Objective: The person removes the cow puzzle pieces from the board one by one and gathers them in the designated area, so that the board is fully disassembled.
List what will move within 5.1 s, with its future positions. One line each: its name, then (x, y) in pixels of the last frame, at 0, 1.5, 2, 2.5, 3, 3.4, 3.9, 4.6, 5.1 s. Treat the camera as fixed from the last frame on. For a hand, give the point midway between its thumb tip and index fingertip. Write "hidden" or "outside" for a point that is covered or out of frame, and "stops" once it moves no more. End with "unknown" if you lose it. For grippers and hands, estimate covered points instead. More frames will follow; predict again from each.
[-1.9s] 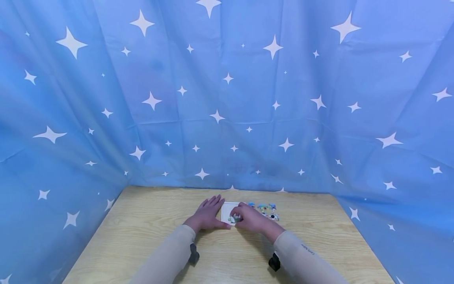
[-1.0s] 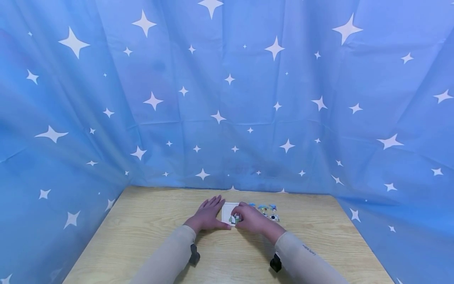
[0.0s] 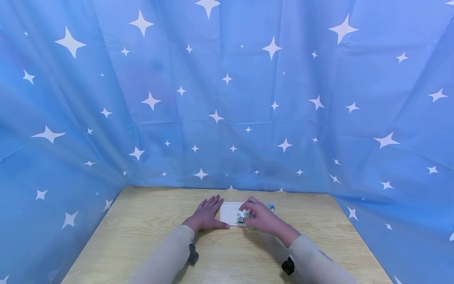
white and green cow puzzle piece: (245, 214) (263, 220) (265, 224) (265, 226) stops
right hand: (247, 216) (266, 222) (269, 227) (269, 228) (268, 228) (268, 228) (268, 228) (256, 219) (246, 219)

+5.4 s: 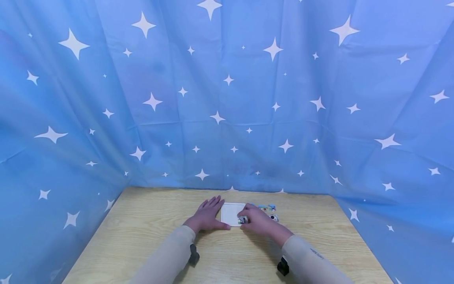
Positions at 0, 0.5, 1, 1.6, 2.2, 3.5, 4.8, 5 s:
black and white cow corner puzzle piece: (243, 221) (243, 221) (242, 220) (243, 217) (246, 215) (263, 216) (276, 225) (276, 225)
right hand: (244, 222) (244, 224) (245, 224) (246, 220) (248, 216) (264, 217) (280, 225) (280, 226)

